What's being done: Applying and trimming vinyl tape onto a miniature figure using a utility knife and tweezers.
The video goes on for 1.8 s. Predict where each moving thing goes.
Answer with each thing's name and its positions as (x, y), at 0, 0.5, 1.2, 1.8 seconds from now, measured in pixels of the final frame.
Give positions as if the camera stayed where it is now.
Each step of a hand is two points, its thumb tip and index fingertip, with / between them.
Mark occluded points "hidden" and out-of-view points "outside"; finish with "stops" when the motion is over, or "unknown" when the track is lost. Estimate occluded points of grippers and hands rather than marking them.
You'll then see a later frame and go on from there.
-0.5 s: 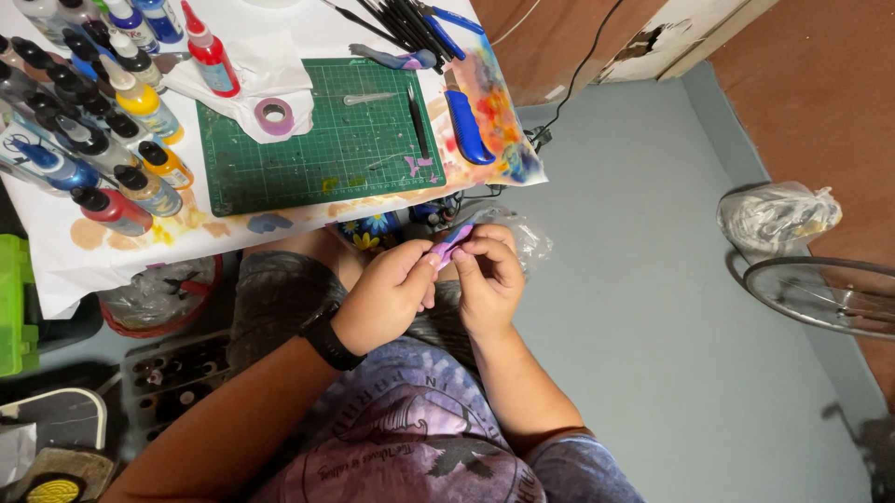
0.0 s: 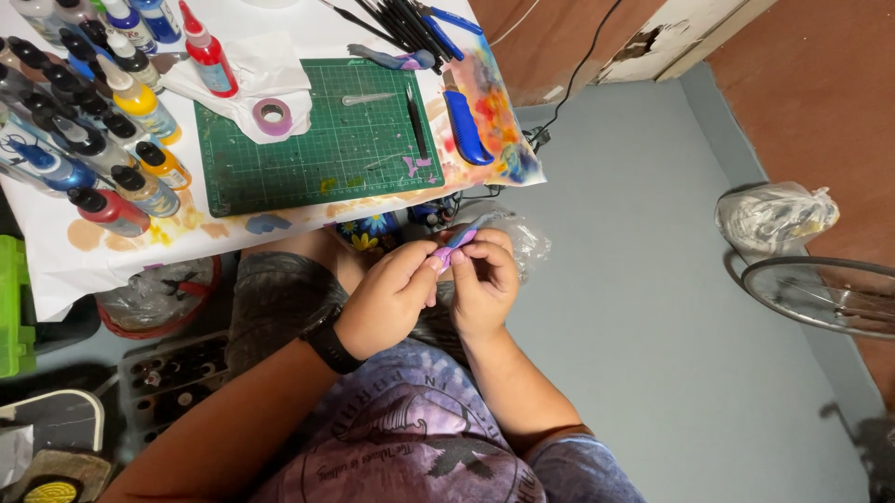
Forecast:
left hand: (436, 260)/(444, 262) (443, 253)/(446, 269) (441, 260)/(447, 276) (455, 262)/(456, 274)
right hand: (453, 249)/(464, 251) (458, 253)/(467, 253) (480, 241)/(499, 239) (456, 238)/(486, 236)

